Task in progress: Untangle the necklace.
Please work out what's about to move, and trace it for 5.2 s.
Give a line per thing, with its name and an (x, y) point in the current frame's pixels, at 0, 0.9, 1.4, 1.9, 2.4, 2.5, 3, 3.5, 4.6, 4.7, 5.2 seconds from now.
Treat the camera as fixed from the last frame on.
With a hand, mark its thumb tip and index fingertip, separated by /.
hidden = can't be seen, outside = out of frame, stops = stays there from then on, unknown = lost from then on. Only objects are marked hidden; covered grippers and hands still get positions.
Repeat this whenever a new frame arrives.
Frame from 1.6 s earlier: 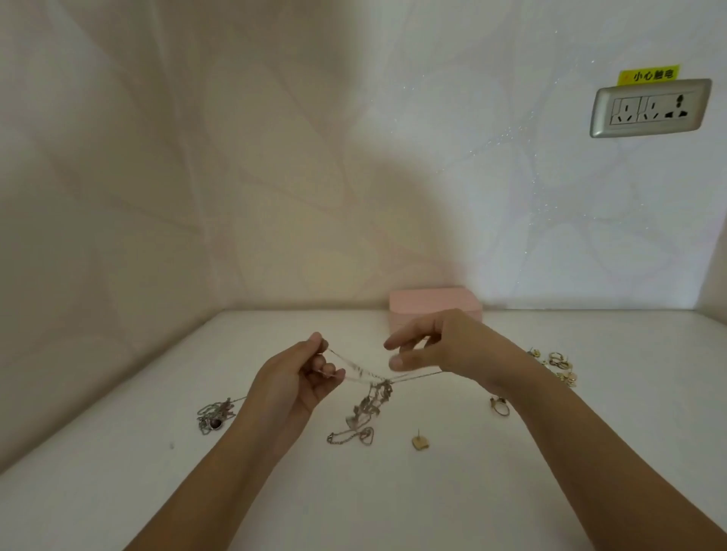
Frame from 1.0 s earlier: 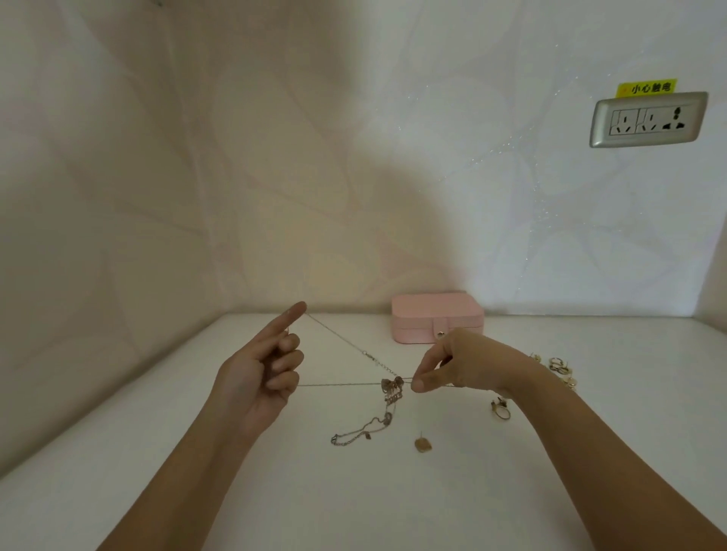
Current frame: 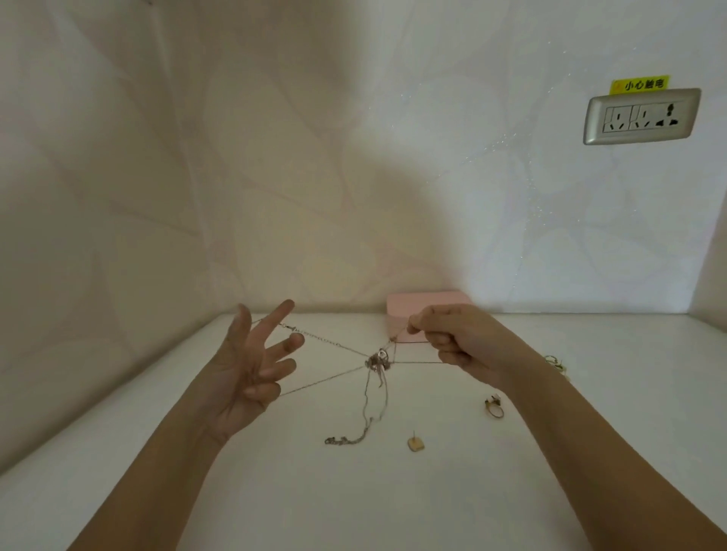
tangled thin chain necklace: (378, 364) (394, 401) (367, 423) (395, 399) (399, 411) (401, 411) (373, 420) (393, 401) (431, 340) (426, 341) (386, 374)
left hand: (240, 310)/(301, 300) (346, 355)/(352, 357) (352, 346)/(363, 344) (360, 351)/(387, 350) (353, 341)/(373, 332) (354, 335)/(368, 330) (368, 346)/(384, 337) (342, 346)/(360, 324) (315, 327)/(358, 350) (316, 331)/(353, 356) (355, 380)/(362, 356)
right hand: (411, 322)/(415, 333) (420, 376)/(428, 380) (357, 401)/(349, 403) (388, 361)/(398, 376) (398, 401)/(393, 366) (410, 403)/(397, 374) (369, 406)/(400, 389) (404, 391)/(392, 381) (435, 299)/(432, 307) (436, 296)/(431, 300) (378, 334)/(374, 342)

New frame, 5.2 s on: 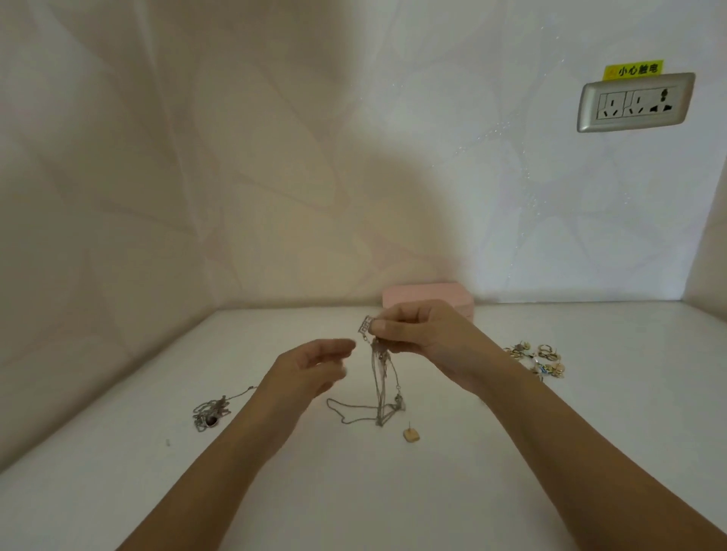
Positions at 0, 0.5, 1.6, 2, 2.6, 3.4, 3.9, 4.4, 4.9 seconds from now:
tangled thin chain necklace: (381, 366) (366, 372) (361, 379) (339, 377) (337, 385) (343, 385) (346, 390) (345, 383) (341, 382)
left hand: (350, 372)/(357, 349) (349, 343)/(356, 355) (339, 334)/(347, 355) (319, 323)/(325, 336) (324, 327)/(348, 317) (344, 346)/(355, 323) (357, 360)/(351, 315) (353, 360)/(362, 317) (351, 358)/(348, 314)
right hand: (371, 327)/(368, 334) (366, 329)/(369, 345) (359, 361)/(353, 357) (342, 357)/(340, 357) (332, 359)/(335, 356) (354, 361)/(352, 363) (355, 354)/(357, 360) (358, 341)/(358, 346) (341, 356)/(343, 342)

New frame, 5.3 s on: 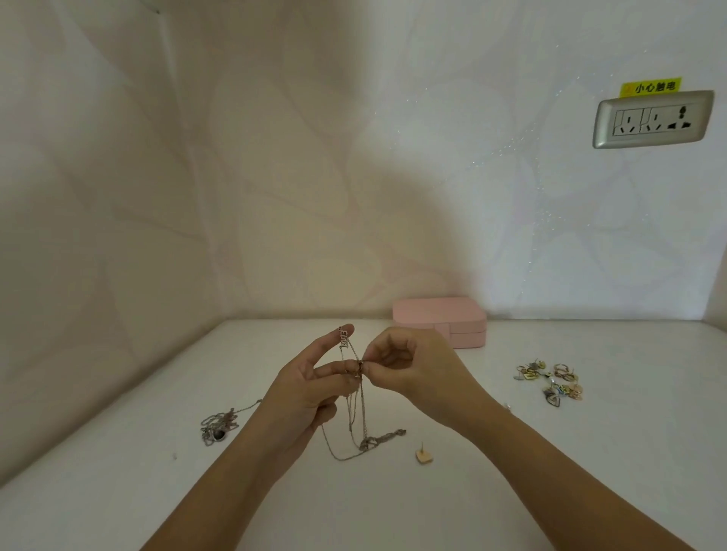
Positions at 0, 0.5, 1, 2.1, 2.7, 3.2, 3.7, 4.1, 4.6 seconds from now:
tangled thin chain necklace: (356, 402) (361, 398) (349, 404) (361, 422) (372, 419) (356, 407) (368, 394) (346, 393) (347, 365)
left hand: (363, 388)/(360, 328) (369, 375)/(364, 330) (345, 356)/(360, 317) (355, 391)/(372, 329) (369, 371)/(380, 342) (347, 353)/(349, 318) (339, 351)/(340, 321) (314, 342)/(300, 304) (329, 352)/(290, 298)
right hand: (360, 369)/(362, 370) (380, 347)/(384, 348) (357, 363)/(350, 364) (359, 351)/(359, 360) (368, 380)/(354, 362) (360, 344)/(353, 379) (383, 329)/(367, 339) (392, 341)/(374, 352) (406, 334)/(397, 322)

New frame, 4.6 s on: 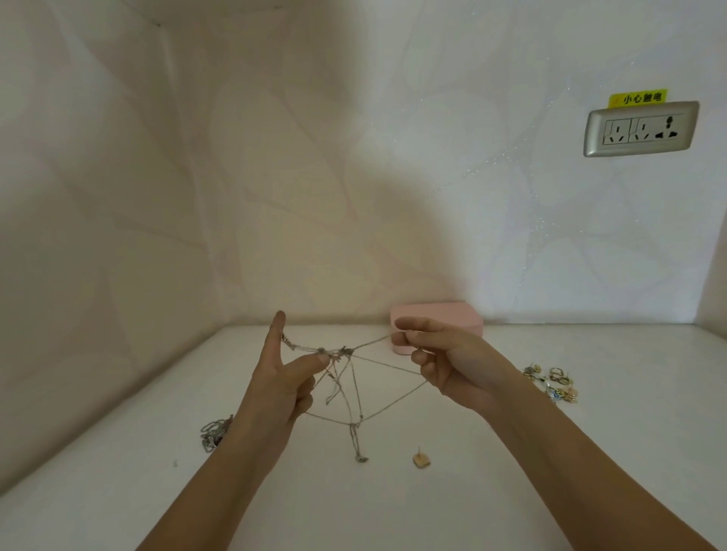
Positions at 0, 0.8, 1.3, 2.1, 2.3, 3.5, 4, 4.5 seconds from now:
tangled thin chain necklace: (345, 370) (333, 427) (355, 379) (350, 393) (350, 382) (353, 405) (348, 404) (348, 412)
left hand: (328, 358)/(289, 305) (314, 365)/(340, 305) (314, 335)/(328, 302) (318, 345)/(320, 305) (298, 341)/(310, 312) (351, 372)/(341, 328) (343, 370)/(333, 321) (349, 372)/(341, 325)
right hand: (404, 339)/(394, 328) (320, 436)/(309, 439) (366, 366)/(351, 361) (368, 357)/(350, 368) (368, 350)/(352, 355) (361, 345)/(350, 358) (360, 371)/(347, 378) (344, 393)/(351, 380)

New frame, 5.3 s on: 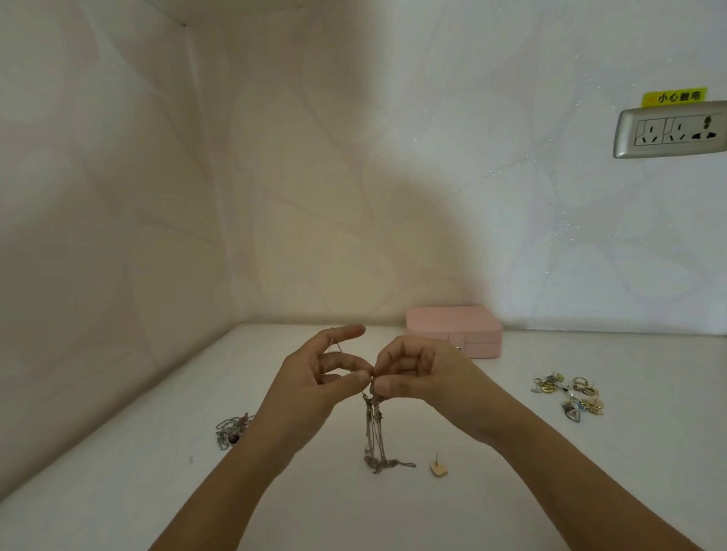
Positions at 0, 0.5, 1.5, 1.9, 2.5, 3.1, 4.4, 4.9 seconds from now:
tangled thin chain necklace: (374, 418) (370, 412) (377, 411) (375, 407) (366, 441) (369, 431) (404, 430) (422, 446)
left hand: (365, 373)/(366, 330) (363, 374)/(371, 353) (367, 372)/(381, 373) (355, 357)/(355, 361) (375, 370)/(358, 377) (375, 381)/(372, 372) (337, 400)/(332, 423) (396, 432)/(409, 407)
right hand: (374, 390)/(376, 375) (378, 380)/(373, 374) (395, 334)/(414, 358) (389, 359)/(378, 372) (353, 384)/(353, 386) (374, 388)/(376, 380) (419, 356)/(397, 357) (412, 367)/(378, 352)

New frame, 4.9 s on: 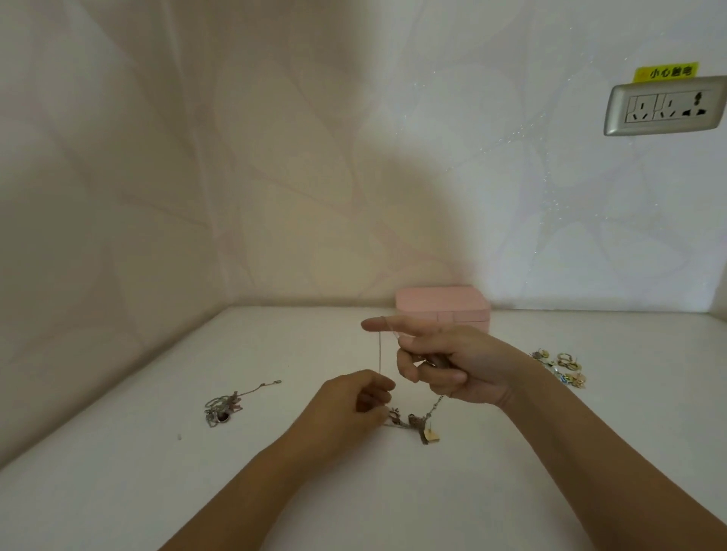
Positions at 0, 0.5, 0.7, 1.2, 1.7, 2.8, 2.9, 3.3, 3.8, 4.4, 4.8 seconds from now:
tangled thin chain necklace: (409, 419) (459, 423) (474, 419) (474, 420) (463, 425) (440, 416) (439, 417) (443, 419) (443, 415) (437, 421) (436, 422)
left hand: (384, 407)/(397, 383) (376, 390)/(382, 388) (408, 409)/(424, 395) (444, 445)/(430, 438) (426, 422)/(434, 423) (421, 460)/(397, 393) (422, 461)/(398, 395) (423, 477)/(398, 404) (405, 481)/(363, 412) (420, 446)/(390, 394) (424, 448)/(390, 392)
right hand: (399, 342)/(365, 328) (452, 299)/(421, 272) (450, 302)/(417, 275) (466, 299)/(439, 281) (447, 322)/(425, 312) (415, 400)/(430, 404) (410, 410)/(418, 406) (436, 401)/(464, 400) (485, 375)/(492, 381) (405, 405)/(403, 404) (401, 393)/(403, 396)

